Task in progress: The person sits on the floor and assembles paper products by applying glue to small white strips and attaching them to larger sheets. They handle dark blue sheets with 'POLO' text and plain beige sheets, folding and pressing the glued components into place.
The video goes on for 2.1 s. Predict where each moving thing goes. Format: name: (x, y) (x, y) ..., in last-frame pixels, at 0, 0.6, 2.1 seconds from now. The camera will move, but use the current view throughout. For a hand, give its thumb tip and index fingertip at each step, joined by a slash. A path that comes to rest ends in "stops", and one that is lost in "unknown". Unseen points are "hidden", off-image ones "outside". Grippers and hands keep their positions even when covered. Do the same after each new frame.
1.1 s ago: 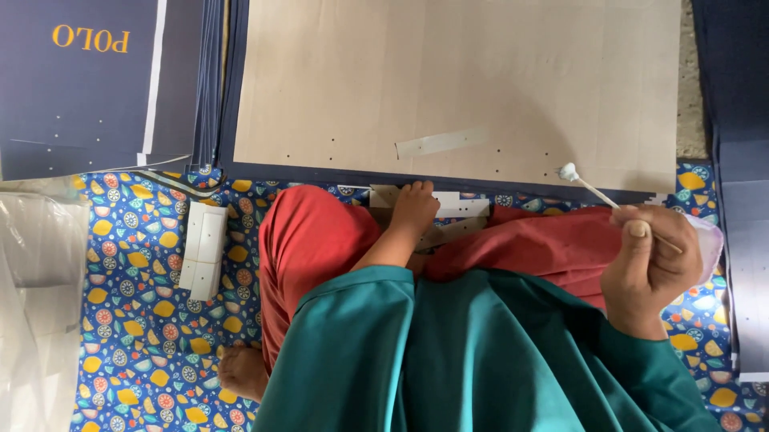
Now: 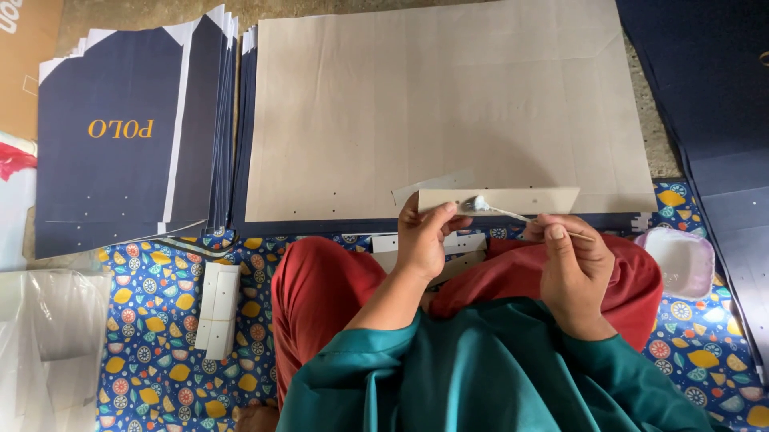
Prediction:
glue applicator stick with white tip: (529, 220) (570, 199) (526, 212)
cardboard strip with punched holes: (499, 200) (509, 195) (513, 190)
left hand: (451, 204)/(444, 196) (462, 211)/(461, 197) (458, 215)/(463, 192)
right hand: (552, 223)/(543, 218) (607, 201)/(599, 198) (547, 216)/(538, 213)

